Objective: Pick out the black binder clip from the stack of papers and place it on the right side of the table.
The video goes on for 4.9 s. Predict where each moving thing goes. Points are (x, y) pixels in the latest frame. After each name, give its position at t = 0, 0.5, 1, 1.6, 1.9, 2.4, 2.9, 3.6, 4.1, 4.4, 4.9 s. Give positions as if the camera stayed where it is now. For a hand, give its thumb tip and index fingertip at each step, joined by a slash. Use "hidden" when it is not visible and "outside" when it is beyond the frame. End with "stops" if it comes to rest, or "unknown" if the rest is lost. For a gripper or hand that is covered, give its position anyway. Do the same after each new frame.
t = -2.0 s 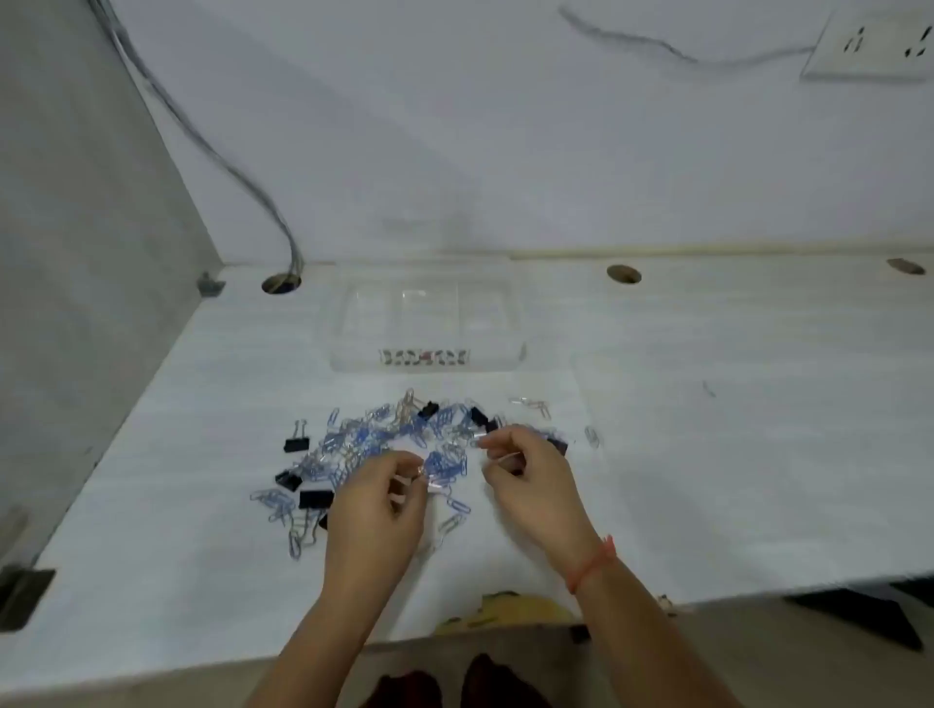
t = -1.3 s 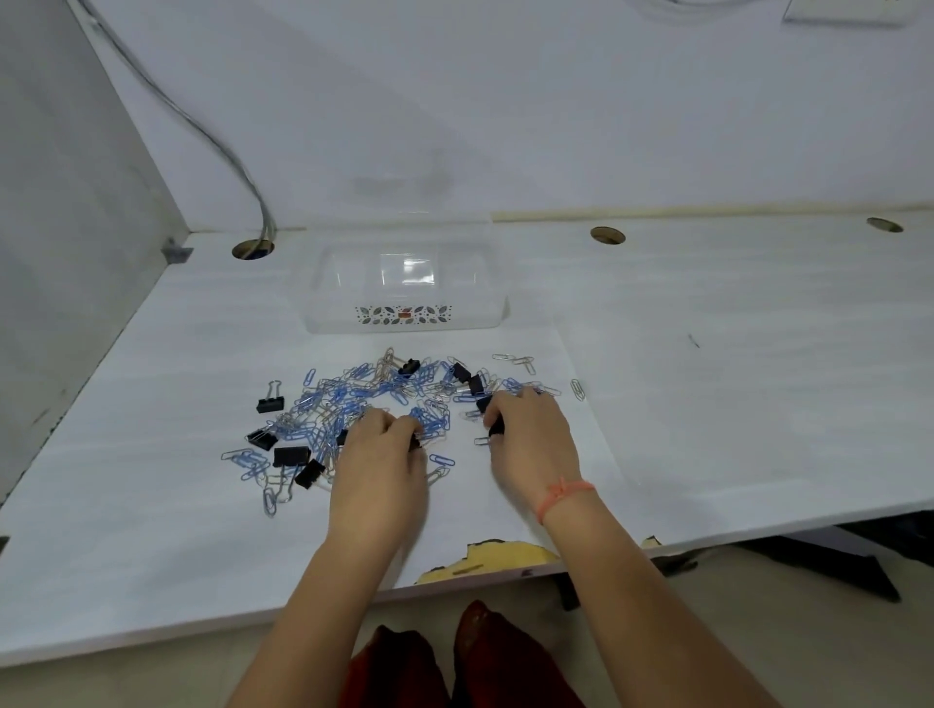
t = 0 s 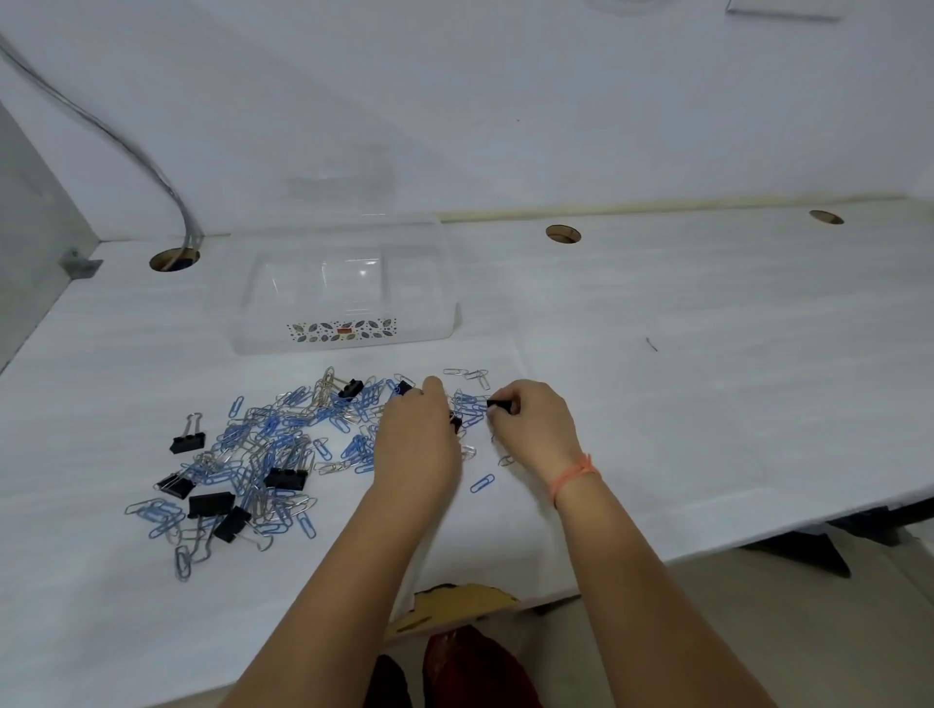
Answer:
black binder clip: (404, 388) (404, 388) (404, 388) (433, 435) (459, 440) (468, 430) (404, 410) (469, 442) (516, 465) (544, 479) (544, 479)
black binder clip: (425, 402) (425, 402) (429, 408) (480, 390) (490, 389) (516, 404) (470, 423) (521, 469) (560, 504) (564, 508) hidden
black binder clip: (455, 423) (422, 432) (361, 406) hidden hidden hidden hidden hidden (545, 531) (495, 559) (495, 559)
left hand: (436, 417)/(437, 408) (404, 418)/(409, 416) (350, 400)/(382, 388) (431, 415)/(417, 408) (457, 432)/(428, 425) (476, 433)/(463, 418) (405, 422)/(419, 398) (460, 450)/(457, 454) (540, 544)/(541, 486) (504, 496)/(533, 457) (412, 471)/(424, 458)
right hand: (496, 404)/(490, 394) (488, 356)/(489, 386) (425, 415)/(431, 396) (484, 402)/(468, 380) (488, 388)/(470, 378) (501, 381)/(501, 388) (426, 431)/(424, 430) (513, 428)/(512, 460) (577, 488)/(550, 478) (573, 474)/(560, 456) (487, 476)/(459, 461)

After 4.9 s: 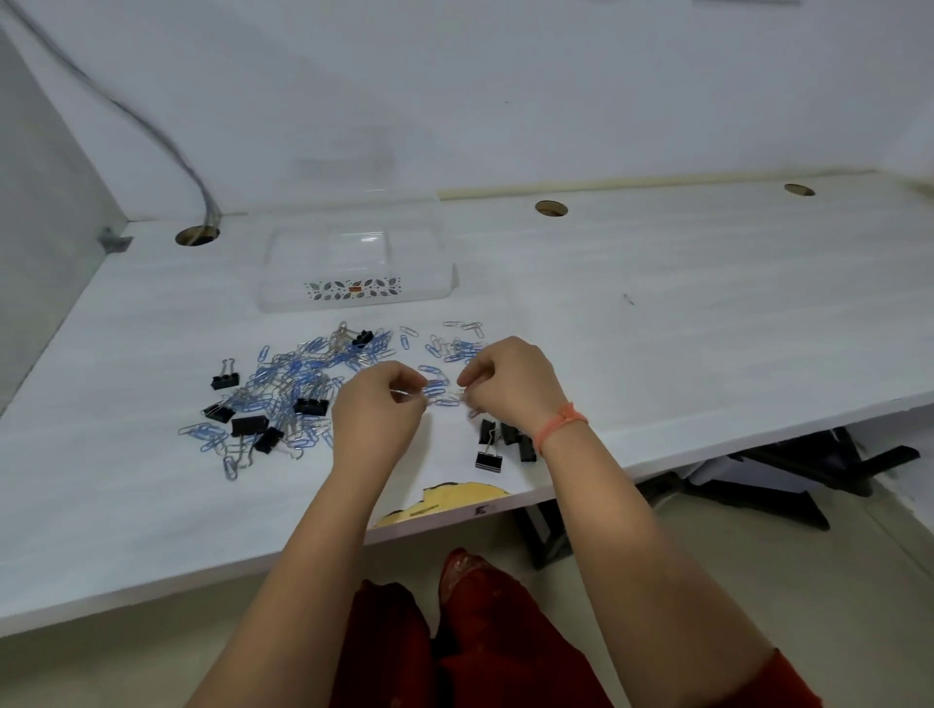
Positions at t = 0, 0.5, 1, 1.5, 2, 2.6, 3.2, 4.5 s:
large black binder clip: (250, 426) (250, 426) (250, 426) (250, 426) (250, 426) (250, 426) hidden (149, 417)
black binder clip: (269, 439) (269, 437) (286, 428) (307, 439) (281, 402) hidden hidden hidden
black binder clip: (311, 406) (309, 405) (348, 366) (363, 357) (379, 367) hidden hidden hidden
black binder clip: (362, 339) (362, 339) (362, 339) (362, 339) (362, 339) (359, 340) hidden (303, 369)
left hand: (418, 391)/(428, 381) (267, 440)/(271, 431) (273, 438)/(286, 416) (301, 437)/(301, 421) (279, 406)/(277, 391) (335, 339)/(339, 345) (280, 359)/(290, 363) (147, 418)/(153, 404)
right hand: (481, 395)/(457, 385) (317, 416)/(298, 387) (334, 358)/(332, 364) (361, 343)/(358, 369) (372, 354)/(363, 359) (373, 339)/(352, 334) (368, 335)/(372, 335) (285, 332)/(280, 361)

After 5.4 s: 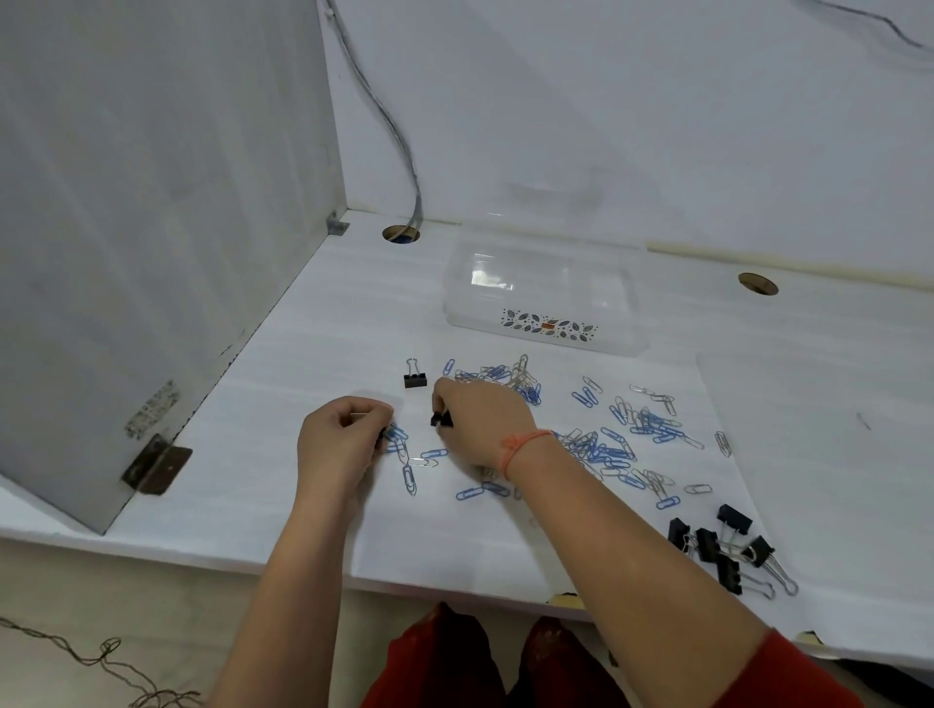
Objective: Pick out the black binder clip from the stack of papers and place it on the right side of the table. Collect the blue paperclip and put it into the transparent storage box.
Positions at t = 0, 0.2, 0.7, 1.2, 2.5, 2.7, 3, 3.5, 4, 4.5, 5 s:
black binder clip: (414, 380) (414, 380) (417, 375) (356, 400) hidden hidden hidden hidden hidden hidden hidden
black binder clip: (441, 419) (459, 408) (505, 381) (482, 383) hidden hidden hidden hidden hidden hidden hidden
large black binder clip: (381, 434) (374, 428) (358, 415) (341, 402) (300, 463) (294, 473) stops
bunch of blue and silver paperclips: (504, 388) (504, 388) (504, 388) (504, 388) (504, 388) (504, 388) (504, 388) (566, 452) (517, 408) (489, 412) (489, 412)
left hand: (386, 411)/(393, 417) (396, 405)/(395, 414) (432, 381)/(404, 388) (339, 393)/(353, 388) (353, 432)/(376, 407) (391, 463)/(414, 423) (425, 480)/(442, 449) (504, 458)/(533, 438) (558, 440)/(577, 423) (625, 434)/(639, 421) (622, 420)/(632, 406)
right hand: (444, 410)/(440, 402) (454, 369)/(449, 371) (506, 376)/(488, 373) (468, 353)/(472, 374) (407, 451)/(398, 457) (466, 447)/(454, 443) (536, 516)/(548, 471) (697, 474)/(678, 453) (614, 472)/(612, 461) (721, 471)/(697, 470) (704, 448)/(673, 419)

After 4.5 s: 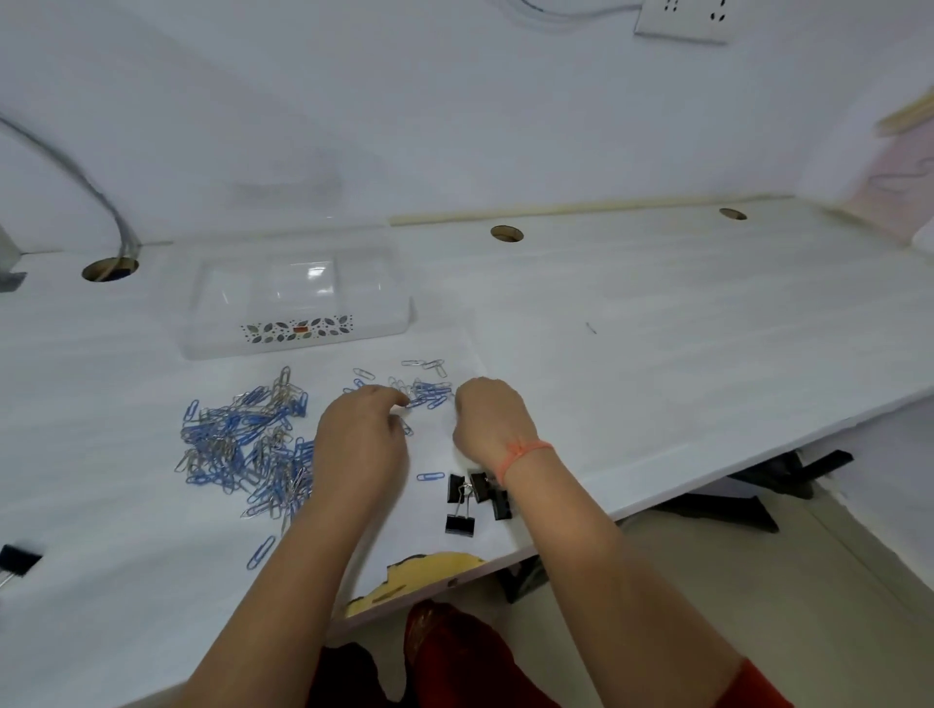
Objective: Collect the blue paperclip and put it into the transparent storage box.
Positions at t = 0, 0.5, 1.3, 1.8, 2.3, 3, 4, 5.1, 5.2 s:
bunch of blue and silver paperclips: (255, 445) (255, 445) (322, 449) (292, 455) (292, 457) (293, 463) (289, 467) stops
left hand: (390, 412)/(404, 393) (386, 399)/(396, 381) (280, 397)/(290, 385) (210, 415)/(199, 400) (182, 405)/(202, 377) (187, 438)/(218, 414) (232, 551)/(192, 467) (222, 468)/(255, 423) (232, 503)/(228, 424)
right hand: (481, 412)/(466, 419) (464, 397)/(439, 380) (366, 393)/(353, 376) (326, 377)/(314, 365) (283, 382)/(267, 368) (277, 402)/(242, 408) (371, 467)/(360, 425) (341, 428)/(312, 413) (348, 460)/(337, 401)

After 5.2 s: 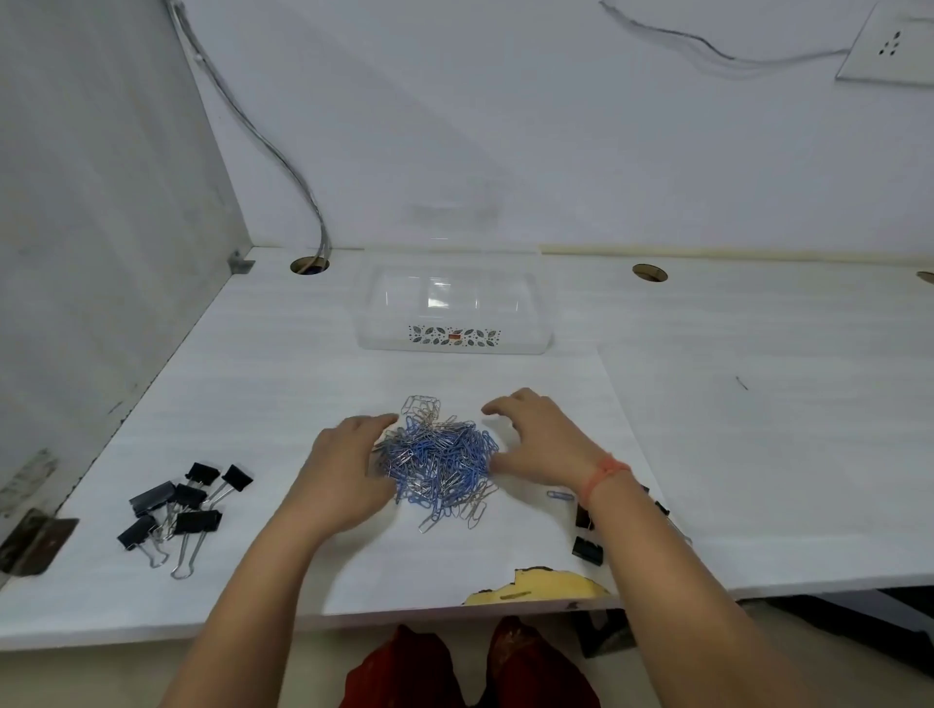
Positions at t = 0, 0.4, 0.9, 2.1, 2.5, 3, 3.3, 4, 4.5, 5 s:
bunch of blue and silver paperclips: (438, 461) (446, 453) (449, 431) (465, 246) (455, 304) stops
bunch of blue and silver paperclips: hidden hidden hidden hidden hidden (449, 427) (444, 443) (429, 468) (440, 473) (465, 473)
left hand: (389, 476)/(392, 408) (420, 507)/(413, 436) (435, 454)/(436, 431) (453, 271)/(456, 253) (436, 288)/(454, 281) (448, 290)/(461, 281) (395, 423)/(412, 396) (379, 447)/(418, 431) (427, 535)/(411, 460) (450, 484)/(456, 439)
right hand: (487, 463)/(481, 407) (466, 499)/(453, 420) (467, 452)/(461, 439) (471, 273)/(468, 260) (469, 292)/(461, 284) (483, 303)/(467, 293) (472, 430)/(454, 420) (462, 435)/(425, 442) (446, 532)/(452, 441) (566, 498)/(558, 480)

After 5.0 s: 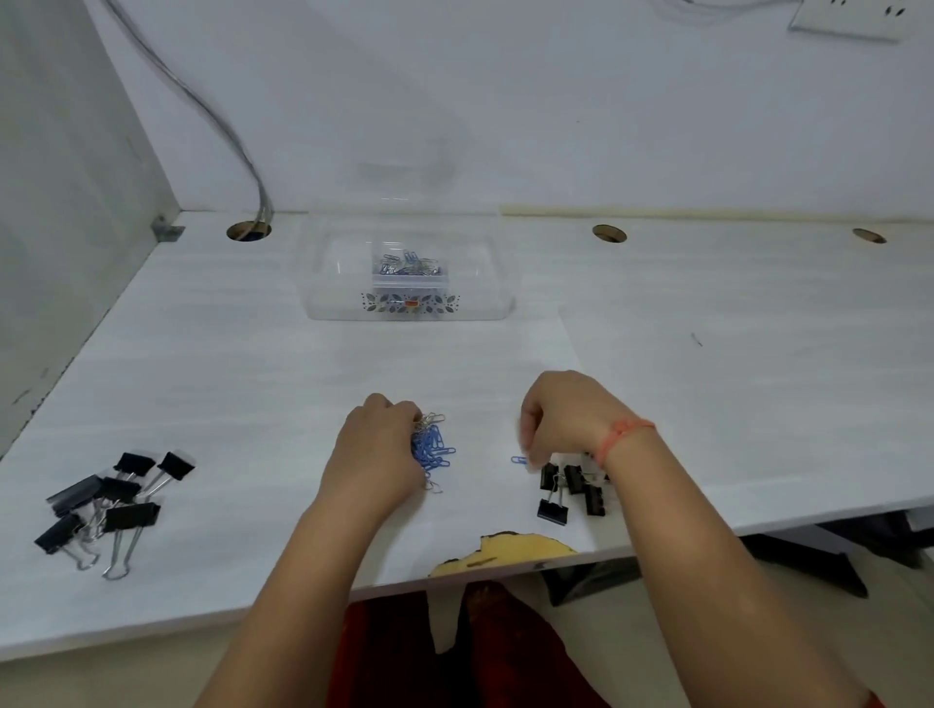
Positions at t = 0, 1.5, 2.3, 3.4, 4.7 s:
bunch of blue and silver paperclips: (429, 445) (411, 419) (421, 305) (418, 252) hidden
left hand: (414, 458)/(419, 410) (391, 441)/(404, 428) (403, 315)/(412, 308) (392, 250)/(410, 244) (374, 459)/(385, 445)
right hand: (533, 463)/(525, 447) (416, 433)/(409, 424) (428, 318)/(423, 308) (446, 264)/(428, 252) (394, 498)/(434, 465)

